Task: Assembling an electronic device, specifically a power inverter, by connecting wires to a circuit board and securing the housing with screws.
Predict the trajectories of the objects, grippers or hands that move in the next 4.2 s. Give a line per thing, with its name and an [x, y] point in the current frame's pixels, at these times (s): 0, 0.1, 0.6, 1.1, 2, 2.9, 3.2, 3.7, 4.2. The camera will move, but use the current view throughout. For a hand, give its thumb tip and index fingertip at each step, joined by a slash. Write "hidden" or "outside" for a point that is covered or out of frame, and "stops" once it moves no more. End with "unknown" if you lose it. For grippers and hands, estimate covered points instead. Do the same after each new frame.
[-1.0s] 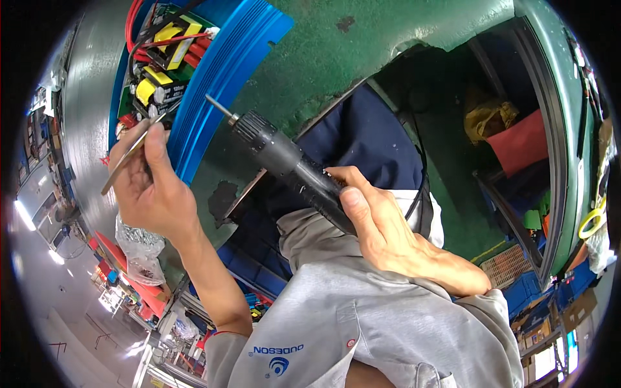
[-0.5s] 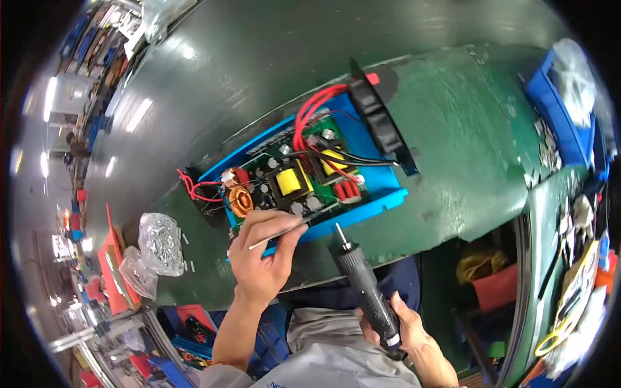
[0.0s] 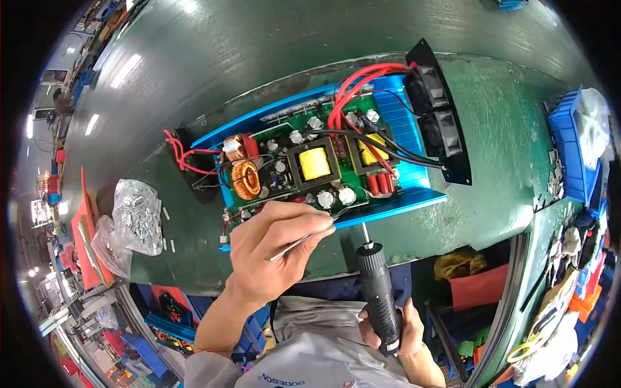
black electric screwdriver: [377, 291] [379, 293] [378, 292] [380, 292] [404, 274] [347, 283] [341, 277] [360, 294] [365, 297]
metal tweezers: [303, 239] [308, 240] [339, 241] [353, 252] [211, 256] stops
small metal strip: [166, 213] [166, 213] [166, 213] [166, 213] [169, 206] hidden hidden [331, 213] hidden
left hand: [323, 228]/[320, 219] [325, 230]/[322, 221] [314, 245]/[329, 218] [333, 238]/[343, 213] [167, 214]/[163, 215] [294, 201]/[300, 190] [296, 190]/[296, 184] [311, 220]/[302, 211] [296, 244]/[317, 222]
right hand: [410, 298]/[355, 315] [403, 316]/[356, 314] [384, 321]/[362, 308] [404, 309]/[366, 306] [420, 298]/[393, 286] [377, 308]/[357, 290] [382, 303]/[353, 286] [391, 298]/[337, 309] [399, 298]/[345, 312]

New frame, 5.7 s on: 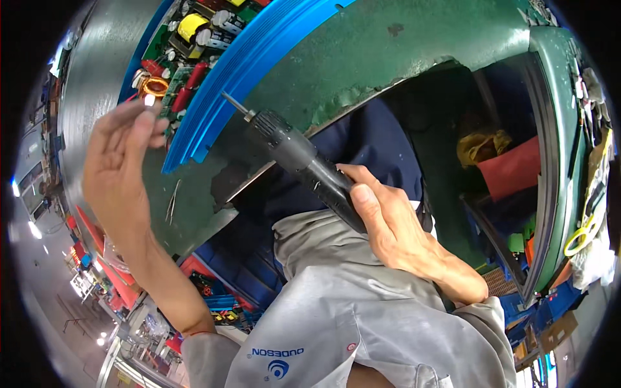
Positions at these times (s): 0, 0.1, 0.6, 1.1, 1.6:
black electric screwdriver: [304, 165] [300, 166] [292, 169] [290, 171] [328, 189]
small metal strip: [149, 100] [165, 93] [180, 92] [196, 93] [212, 93]
left hand: [137, 118]/[137, 108] [150, 104]/[149, 93] [169, 97]/[171, 82] [172, 97]/[179, 83] [194, 119]/[198, 105]
right hand: [359, 183]/[336, 171] [354, 186]/[334, 170] [347, 182]/[330, 184] [345, 179]/[318, 192] [369, 171]/[322, 217]

